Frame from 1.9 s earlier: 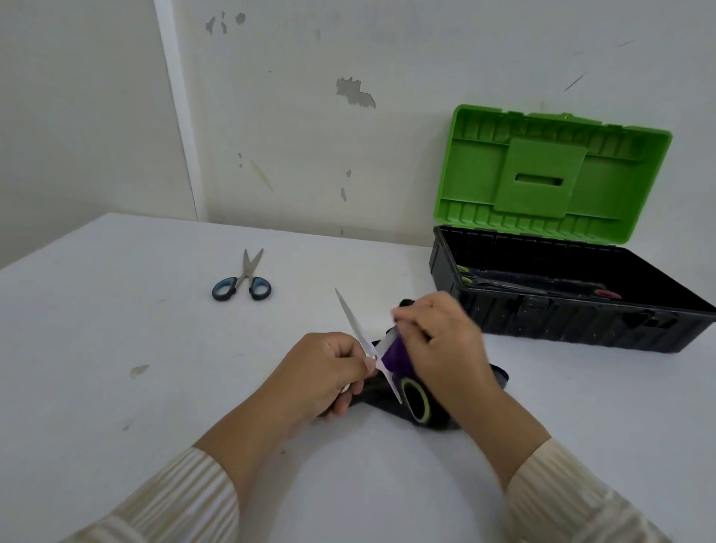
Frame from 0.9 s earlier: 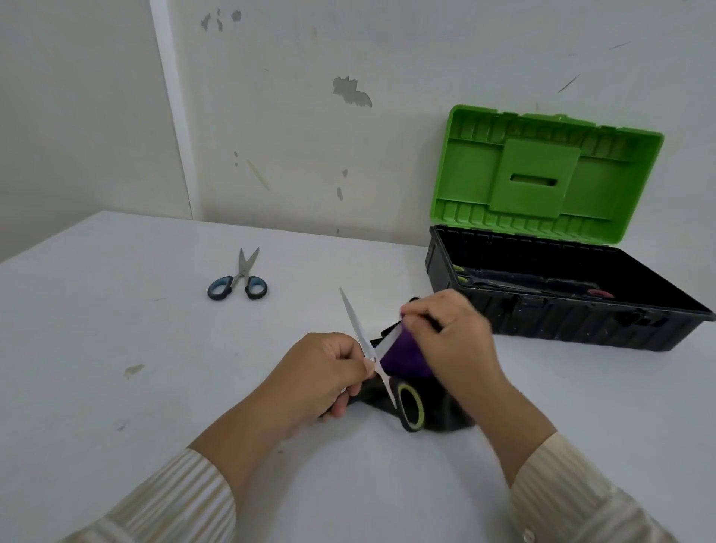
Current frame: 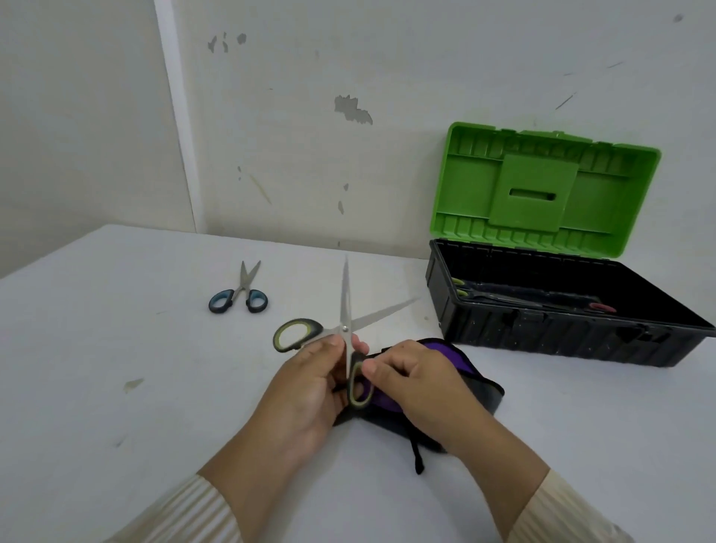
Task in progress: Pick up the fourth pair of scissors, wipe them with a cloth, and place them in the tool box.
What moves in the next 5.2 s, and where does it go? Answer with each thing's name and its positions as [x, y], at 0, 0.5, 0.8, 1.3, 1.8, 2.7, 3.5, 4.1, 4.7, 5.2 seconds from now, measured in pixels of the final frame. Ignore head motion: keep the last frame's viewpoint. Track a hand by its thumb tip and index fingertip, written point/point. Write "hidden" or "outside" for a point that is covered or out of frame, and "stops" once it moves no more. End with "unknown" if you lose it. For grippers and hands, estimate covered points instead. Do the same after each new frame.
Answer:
scissors with black and yellow-green handles: [346, 329] [365, 349] [360, 348] [366, 357] [369, 357] [357, 341] [332, 317] [369, 316] [394, 320] [607, 331]
purple and grey cloth: [401, 414] [412, 381] [393, 403] [390, 408] [410, 392] [391, 396] stops
left hand: [341, 336]/[364, 343] [354, 365]/[363, 361] [352, 378]/[363, 377] [357, 381]/[369, 379] [350, 375]/[363, 373] [344, 357]/[355, 352] [339, 331]/[343, 321] [347, 343]/[360, 333] [372, 351]/[380, 331] [556, 391]/[537, 351]
right hand: [363, 364]/[368, 381] [421, 323]/[410, 309] [377, 352]/[362, 347] [380, 348]/[370, 346] [420, 322]/[410, 318] [376, 354]/[370, 353] [340, 369]/[332, 356] [393, 351]/[390, 352] [385, 324]/[382, 335] [582, 340]/[570, 348]

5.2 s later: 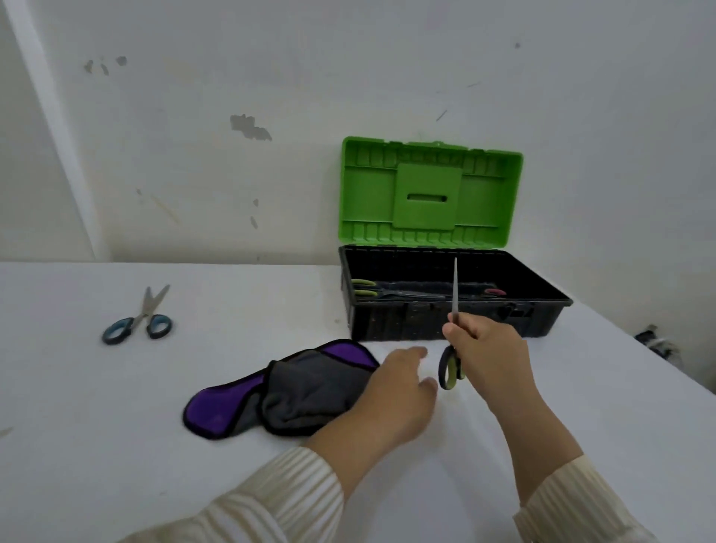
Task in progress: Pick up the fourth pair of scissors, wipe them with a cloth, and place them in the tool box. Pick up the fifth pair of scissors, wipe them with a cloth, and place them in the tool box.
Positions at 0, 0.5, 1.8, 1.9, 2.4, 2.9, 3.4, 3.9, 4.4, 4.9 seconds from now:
scissors with black and yellow-green handles: [455, 313] [474, 267] hidden hidden [461, 293] [461, 293] hidden hidden hidden hidden
scissors with black and blue handles: [147, 313] [147, 313] [147, 313] [147, 315] [194, 312] [240, 340] [246, 362] [264, 365] [265, 364] [270, 367]
purple and grey cloth: [291, 392] [291, 392] [315, 387] [304, 391] [283, 391] [287, 403] [314, 386] [271, 403] [274, 405] [307, 387]
left hand: [433, 371]/[422, 338] [445, 360]/[426, 337] [130, 311]/[127, 297] [136, 318]/[112, 314] [183, 328]/[185, 326] [227, 344]/[233, 356] [241, 367]/[222, 386] [258, 365]/[240, 386] stops
right hand: [448, 323]/[441, 332] [481, 275]/[473, 271] [248, 378]/[257, 367] [255, 375]/[253, 372] [248, 354]/[257, 379] [269, 348]/[280, 371] [330, 325]/[334, 295] [261, 341]/[255, 334] [273, 340]/[268, 334] [323, 307]/[318, 298]

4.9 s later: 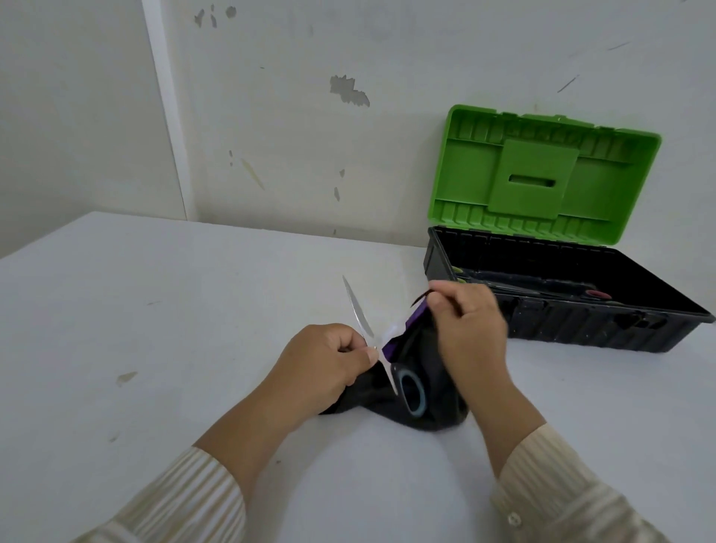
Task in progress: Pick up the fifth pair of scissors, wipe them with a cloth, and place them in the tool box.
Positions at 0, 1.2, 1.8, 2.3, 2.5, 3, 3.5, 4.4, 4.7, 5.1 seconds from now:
scissors with black and blue handles: [377, 349] [367, 331] [354, 312] [357, 320] [368, 331] [372, 330] [373, 331] [373, 317] [379, 306] [352, 318]
purple and grey cloth: [412, 375] [396, 397] [396, 397] [419, 370] [412, 378] [402, 384] [405, 380] [420, 365] [410, 379] [394, 384]
left hand: [373, 348]/[359, 370] [358, 332]/[352, 350] [366, 330]/[370, 331] [350, 330]/[360, 336] [362, 340]/[376, 340] [358, 340]/[375, 340] [359, 340]/[377, 339] [357, 319]/[374, 325] [348, 324]/[365, 308] [348, 326]/[348, 331]
right hand: [434, 292]/[429, 282] [381, 352]/[382, 356] [373, 333]/[371, 342] [453, 295]/[453, 280] [406, 306]/[403, 284] [389, 312]/[381, 298] [398, 309]/[391, 302] [449, 291]/[444, 276] [424, 284]/[402, 326] [403, 332]/[400, 346]

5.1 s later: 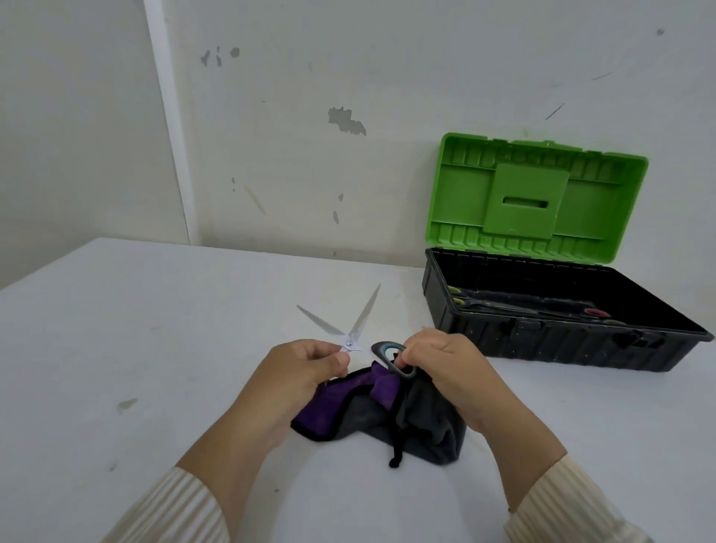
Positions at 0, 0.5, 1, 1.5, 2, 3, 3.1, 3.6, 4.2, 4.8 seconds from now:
scissors with black and blue handles: [349, 341] [359, 362] [364, 364] [371, 367] [371, 367] [324, 334] [328, 336] [369, 356] [374, 356] [364, 353]
purple and grey cloth: [392, 409] [387, 414] [382, 409] [413, 385] [419, 387] [389, 414] [399, 403] [402, 408] [413, 390] [396, 406]
left hand: [346, 350]/[346, 356] [354, 365]/[345, 388] [361, 363]/[351, 390] [368, 368]/[352, 392] [367, 371]/[351, 394] [338, 338]/[346, 345] [337, 341]/[345, 355] [362, 354]/[357, 381] [363, 356]/[362, 381] [355, 353]/[359, 377]
right hand: [400, 355]/[397, 370] [392, 347]/[383, 319] [381, 347]/[373, 349] [433, 314]/[427, 304] [440, 322]/[426, 311] [377, 361]/[380, 377] [413, 347]/[408, 347] [382, 341]/[375, 336] [435, 312]/[426, 304] [380, 338]/[373, 335]

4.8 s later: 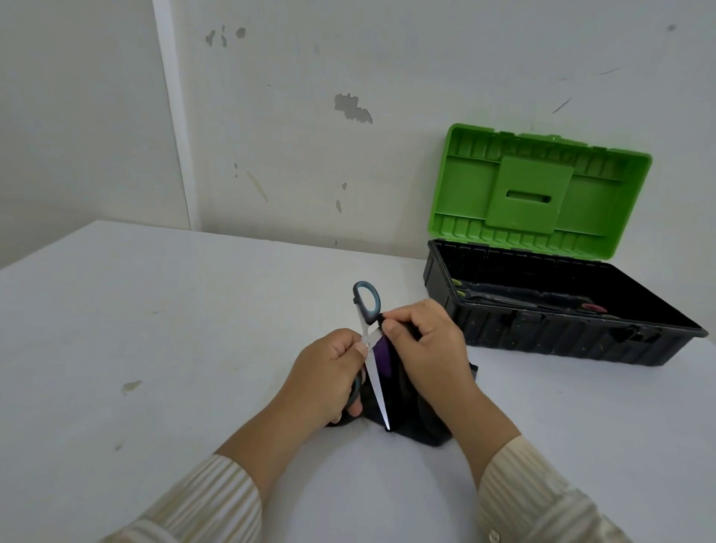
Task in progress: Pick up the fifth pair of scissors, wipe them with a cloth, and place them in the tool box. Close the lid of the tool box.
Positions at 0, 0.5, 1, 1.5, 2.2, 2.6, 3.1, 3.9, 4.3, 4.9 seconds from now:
scissors with black and blue handles: [369, 339] [373, 340] [370, 341] [311, 299] [372, 302] [375, 304] [425, 319] [641, 267] [586, 313] [596, 309]
purple and grey cloth: [399, 392] [400, 393] [401, 405] [391, 394] [384, 396] stops
left hand: [361, 339]/[364, 363] [364, 342]/[360, 368] [363, 341]/[358, 367] [309, 301]/[327, 312] [332, 317]/[342, 312] [362, 343]/[379, 332] [392, 359]/[401, 337] [550, 388]/[533, 363] [545, 379]/[530, 356] [536, 368]/[537, 349]
right hand: [385, 325]/[378, 322] [390, 326]/[383, 323] [379, 334]/[371, 333] [409, 350]/[394, 344] [392, 333]/[384, 345] [381, 338]/[375, 346] [411, 314]/[417, 338] [639, 272]/[626, 261] [588, 314]/[596, 319] [586, 306]/[569, 302]

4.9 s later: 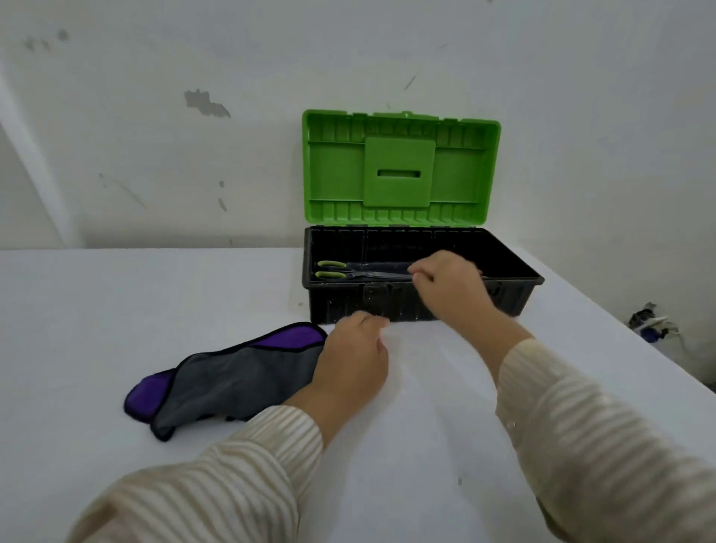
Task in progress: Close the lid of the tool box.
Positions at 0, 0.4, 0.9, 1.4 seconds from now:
left hand: [377, 335]/[385, 318] [364, 224]/[366, 211] [354, 133]/[348, 100] [383, 133]/[358, 131]
right hand: [418, 271]/[410, 269] [386, 221]/[381, 215] [406, 134]/[404, 93] [412, 139]/[426, 137]

